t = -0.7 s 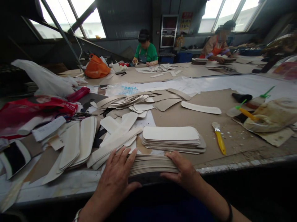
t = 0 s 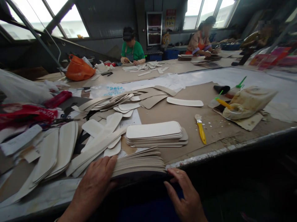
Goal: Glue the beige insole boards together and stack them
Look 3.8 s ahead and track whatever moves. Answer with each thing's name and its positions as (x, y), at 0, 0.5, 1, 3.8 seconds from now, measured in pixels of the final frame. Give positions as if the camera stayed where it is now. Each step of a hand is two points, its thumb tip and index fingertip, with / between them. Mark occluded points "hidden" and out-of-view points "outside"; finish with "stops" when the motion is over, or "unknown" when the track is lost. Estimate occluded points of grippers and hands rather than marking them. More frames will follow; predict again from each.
right hand: (169, 183)/(167, 171) (168, 181)/(166, 169) (167, 181)/(166, 170) (162, 173)/(163, 166)

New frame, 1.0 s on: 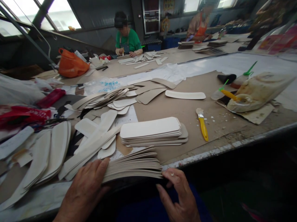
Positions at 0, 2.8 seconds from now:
right hand: (164, 186)/(162, 175) (158, 176)/(159, 169)

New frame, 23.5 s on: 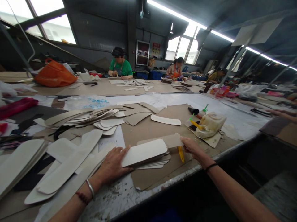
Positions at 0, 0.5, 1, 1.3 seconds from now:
single beige insole board: (163, 141) (165, 149) (160, 150) (163, 147)
right hand: (178, 138)/(177, 141) (168, 146)/(171, 149) (169, 146)/(168, 146) (171, 145)/(172, 145)

